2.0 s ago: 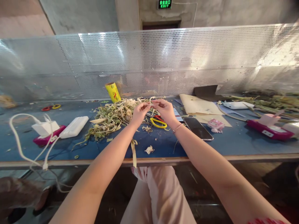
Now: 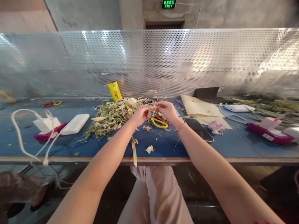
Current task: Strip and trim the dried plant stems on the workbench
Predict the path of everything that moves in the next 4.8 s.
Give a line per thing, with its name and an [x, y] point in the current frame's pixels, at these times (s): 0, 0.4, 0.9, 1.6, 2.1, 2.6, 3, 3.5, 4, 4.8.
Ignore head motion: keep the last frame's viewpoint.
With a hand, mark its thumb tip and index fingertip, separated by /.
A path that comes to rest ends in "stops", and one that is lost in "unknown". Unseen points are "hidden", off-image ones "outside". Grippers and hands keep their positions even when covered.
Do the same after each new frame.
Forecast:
left hand: [152, 106]/[149, 111] [151, 106]/[148, 108] [153, 109]/[152, 108] [155, 108]/[153, 110] [154, 106]/[151, 111] [150, 105]/[148, 110] [156, 108]/[151, 112] [155, 110]/[152, 112] stops
right hand: [154, 107]/[154, 107] [152, 110]/[150, 109] [152, 107]/[153, 107] [155, 102]/[154, 106] [157, 102]/[158, 100] [158, 105]/[154, 105] stops

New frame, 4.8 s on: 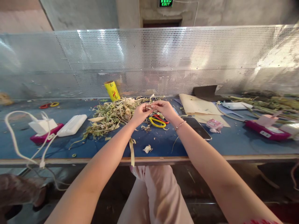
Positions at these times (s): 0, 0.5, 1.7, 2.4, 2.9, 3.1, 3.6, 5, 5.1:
pale dried plant strip: [150, 103] [151, 102] [151, 104] [150, 107] [150, 109] [152, 109] [152, 107] stops
left hand: [155, 110]/[151, 110] [149, 103]/[149, 109] [152, 104]/[150, 111] [150, 106]/[149, 110] [148, 105]/[149, 109] [149, 110]/[149, 109] [150, 111]/[150, 109] [153, 107]/[151, 107] [152, 107]/[151, 106]
right hand: [151, 106]/[151, 106] [150, 108]/[150, 104] [155, 101]/[153, 100] [149, 107]/[152, 105] [150, 106]/[150, 105] [152, 104]/[152, 104] stops

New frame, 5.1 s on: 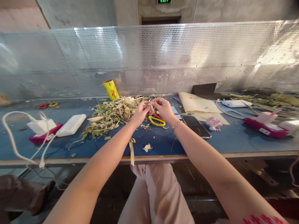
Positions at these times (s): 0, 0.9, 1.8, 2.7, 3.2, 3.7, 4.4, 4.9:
left hand: [152, 106]/[150, 104] [152, 108]/[151, 104] [148, 102]/[147, 107] [150, 103]/[147, 107] [147, 101]/[144, 106] [152, 103]/[148, 108] [155, 108]/[153, 108] [156, 109]/[151, 109]
right hand: [151, 103]/[152, 103] [156, 100]/[152, 99] [154, 101]/[150, 101] [161, 97]/[158, 95] [151, 100]/[152, 108] [154, 101]/[153, 105] [158, 98]/[157, 102] [156, 99]/[155, 103]

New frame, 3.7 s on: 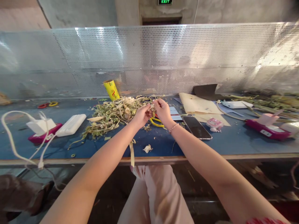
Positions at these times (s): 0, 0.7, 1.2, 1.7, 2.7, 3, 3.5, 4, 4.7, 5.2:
left hand: [152, 103]/[149, 109] [156, 109]/[153, 109] [156, 110]/[151, 109] [150, 104]/[147, 108] [153, 104]/[149, 107] [152, 105]/[149, 108] [151, 104]/[149, 108] [150, 104]/[149, 107] unknown

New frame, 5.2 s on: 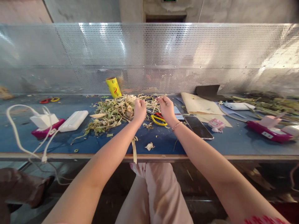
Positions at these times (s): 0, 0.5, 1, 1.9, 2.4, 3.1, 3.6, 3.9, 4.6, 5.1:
left hand: [144, 98]/[144, 101] [147, 98]/[145, 101] [154, 104]/[152, 103] [147, 101]/[148, 105] [147, 100]/[147, 103] [144, 98]/[145, 103] unknown
right hand: [159, 98]/[156, 102] [155, 101]/[156, 106] [155, 100]/[156, 104] [151, 104]/[152, 107] [150, 104]/[151, 108] [152, 100]/[154, 105] [152, 101]/[155, 105] [155, 99]/[157, 104] [155, 100]/[157, 106] [154, 102]/[157, 107]

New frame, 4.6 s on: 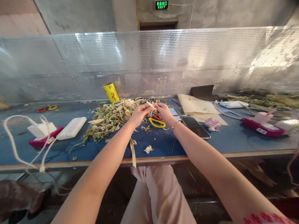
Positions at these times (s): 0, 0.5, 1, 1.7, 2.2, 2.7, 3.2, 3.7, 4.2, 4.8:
pale dried plant strip: [151, 106] [153, 108] [152, 106] [148, 104] [144, 105] [144, 105] [146, 107] [149, 106] stops
left hand: [152, 107]/[153, 108] [154, 111]/[156, 113] [151, 111]/[152, 113] [146, 105]/[146, 107] [140, 102]/[141, 102] [142, 102]/[142, 103] [145, 106]/[144, 106] [151, 111]/[151, 111] [149, 109]/[149, 110] [149, 108]/[148, 110]
right hand: [152, 104]/[155, 109] [151, 106]/[155, 109] [154, 102]/[153, 107] [157, 108]/[156, 102] [148, 113]/[149, 113] [148, 112]/[149, 110] [149, 111]/[148, 112] [152, 107]/[151, 109] [151, 105]/[151, 109] [152, 105]/[150, 106]

